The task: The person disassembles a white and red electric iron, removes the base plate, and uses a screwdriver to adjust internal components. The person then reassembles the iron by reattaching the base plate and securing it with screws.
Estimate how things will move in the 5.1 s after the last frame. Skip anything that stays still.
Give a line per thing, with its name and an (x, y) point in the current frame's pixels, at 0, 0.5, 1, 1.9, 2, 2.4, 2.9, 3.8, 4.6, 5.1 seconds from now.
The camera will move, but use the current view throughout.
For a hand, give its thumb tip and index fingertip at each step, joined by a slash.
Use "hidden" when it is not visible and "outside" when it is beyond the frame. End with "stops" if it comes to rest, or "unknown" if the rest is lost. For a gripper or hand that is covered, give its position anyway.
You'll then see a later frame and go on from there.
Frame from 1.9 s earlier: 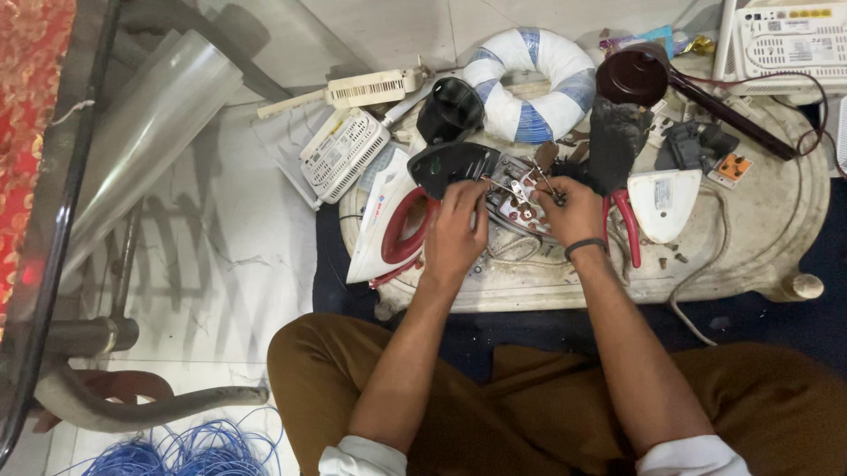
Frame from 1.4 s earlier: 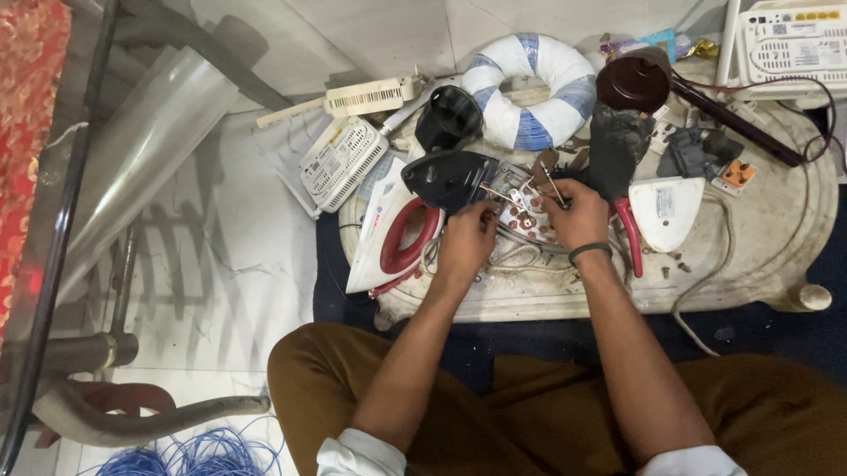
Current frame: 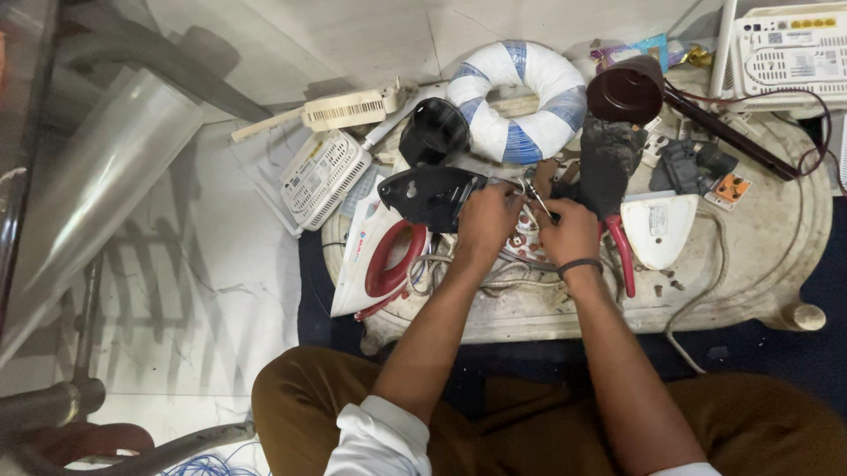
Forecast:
green-handled screwdriver: (544, 206) (557, 199) (550, 208) (548, 209) (549, 208) (555, 203) (553, 204) (534, 217) (533, 206) (517, 194)
left hand: (523, 198)/(515, 192) (524, 218)/(520, 215) (514, 219)/(518, 209) (510, 230)/(520, 207) (511, 227)/(522, 209) (516, 220)/(515, 212) (516, 221)/(517, 210) (510, 216)/(508, 211) (493, 211)/(489, 197) (492, 207)/(492, 196)
right hand: (537, 211)/(537, 203) (537, 208)/(537, 203) (526, 214)/(529, 208) (525, 218)/(526, 211) (525, 219)/(527, 213) (526, 216)/(531, 199) (527, 215)/(529, 208) (515, 218)/(525, 194) (515, 209)/(518, 199) (503, 201)/(502, 191)

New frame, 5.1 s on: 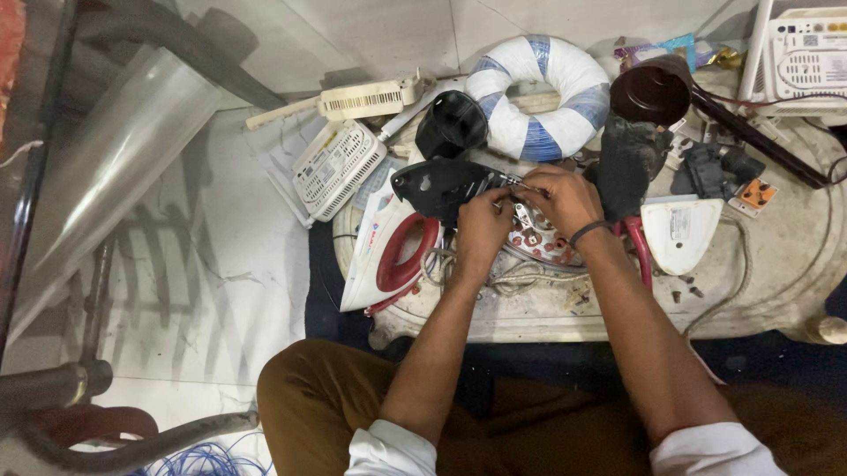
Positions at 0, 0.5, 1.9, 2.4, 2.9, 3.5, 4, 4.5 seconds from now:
green-handled screwdriver: (536, 189) (540, 190) (539, 184) (537, 187) (551, 185) (554, 230) stops
right hand: (521, 195)/(520, 185) (521, 193)/(521, 182) (519, 190)/(520, 179) (519, 190)/(518, 183) (541, 191)/(537, 164) (545, 232)/(541, 214) (541, 230)/(538, 213) (540, 227)/(536, 209)

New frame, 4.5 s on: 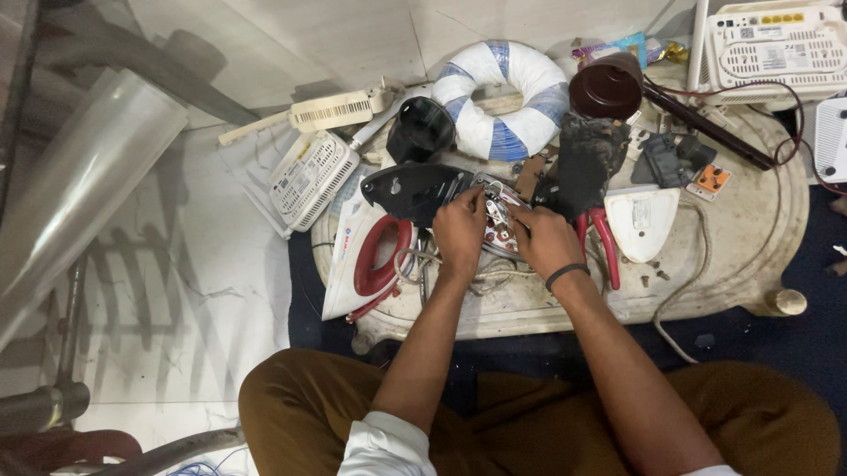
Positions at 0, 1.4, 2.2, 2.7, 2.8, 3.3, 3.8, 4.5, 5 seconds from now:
right hand: (514, 222)/(509, 206) (513, 222)/(508, 207) (512, 219)/(512, 213) (508, 221)/(516, 214) (504, 232)/(515, 216) (515, 214)/(518, 205) (522, 221)/(517, 214) (520, 225)/(524, 208) (519, 213)/(527, 207)

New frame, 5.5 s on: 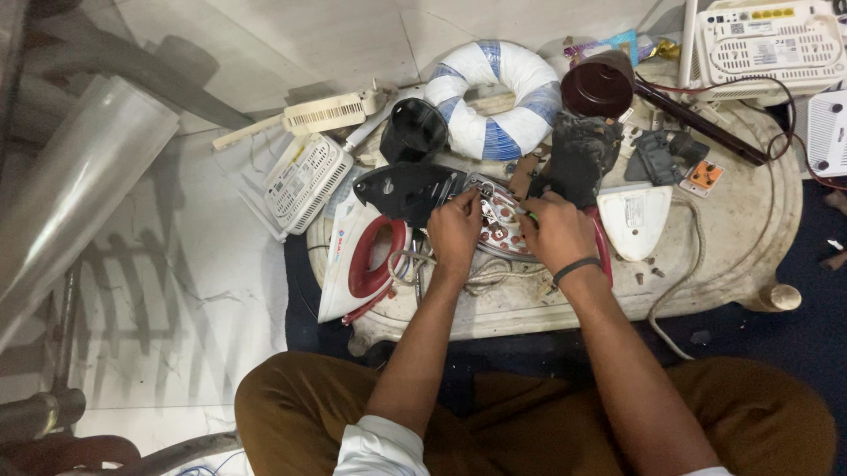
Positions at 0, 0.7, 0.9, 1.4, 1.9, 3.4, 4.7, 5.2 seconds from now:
right hand: (522, 218)/(525, 210) (518, 214)/(529, 212) (515, 212)/(530, 213) (520, 212)/(538, 224) (522, 219)/(532, 212) stops

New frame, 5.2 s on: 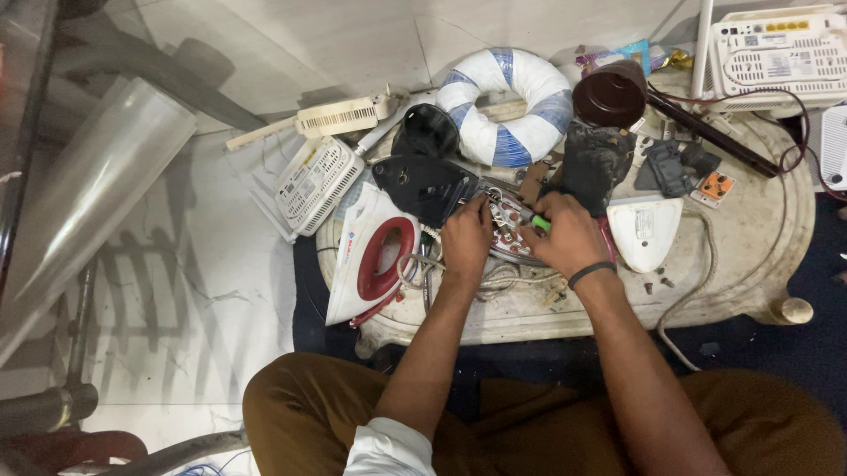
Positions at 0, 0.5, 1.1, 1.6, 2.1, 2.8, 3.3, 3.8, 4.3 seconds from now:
right hand: (524, 228)/(541, 213) (526, 215)/(540, 217) (530, 220)/(541, 217) (523, 215)/(539, 218) (531, 222)/(543, 217) (516, 222)/(541, 223) (524, 219)/(537, 219) (525, 216)/(541, 234) (525, 212)/(534, 234)

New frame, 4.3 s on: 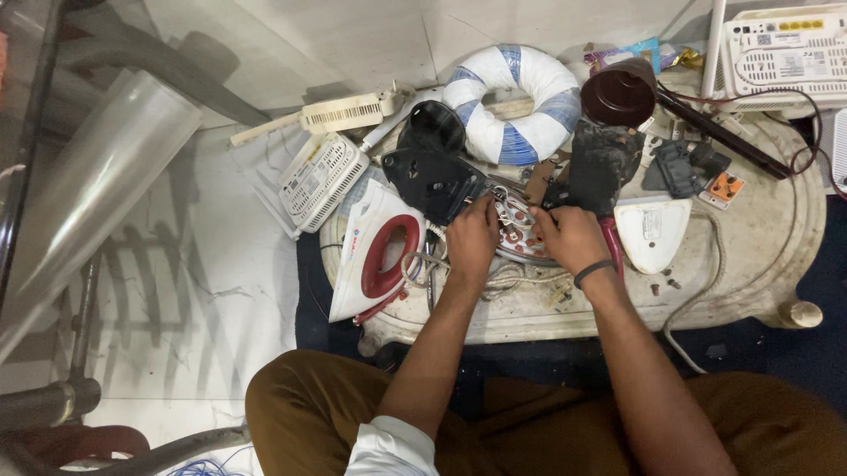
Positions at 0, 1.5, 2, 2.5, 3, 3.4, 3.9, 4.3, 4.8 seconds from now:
green-handled screwdriver: (537, 212) (550, 198) (553, 213) (550, 216) (535, 202) (533, 186) (542, 197) (561, 190) (557, 190)
black iron base cover: (433, 182) (433, 182) (433, 182) (433, 182) (433, 182) (433, 182) (399, 197) (421, 191) (496, 220)
metal iron soleplate with thermostat: (516, 222) (518, 217) (506, 198) (506, 198) (493, 190) (504, 220) stops
left hand: (491, 203)/(489, 197) (492, 203)/(491, 194) (489, 226)/(486, 215) (478, 232)/(475, 220) (491, 209)/(486, 196) (472, 185)/(465, 165) (420, 187)/(363, 161) (442, 187)/(423, 155) (514, 250)/(519, 225)
right hand: (531, 210)/(540, 232) (540, 206)/(546, 204) (543, 219)/(553, 211) (544, 223)/(555, 214) (525, 207)/(535, 196) (524, 195)/(529, 189) (530, 202)/(535, 195) (546, 199)/(551, 195) (561, 200)/(552, 214)

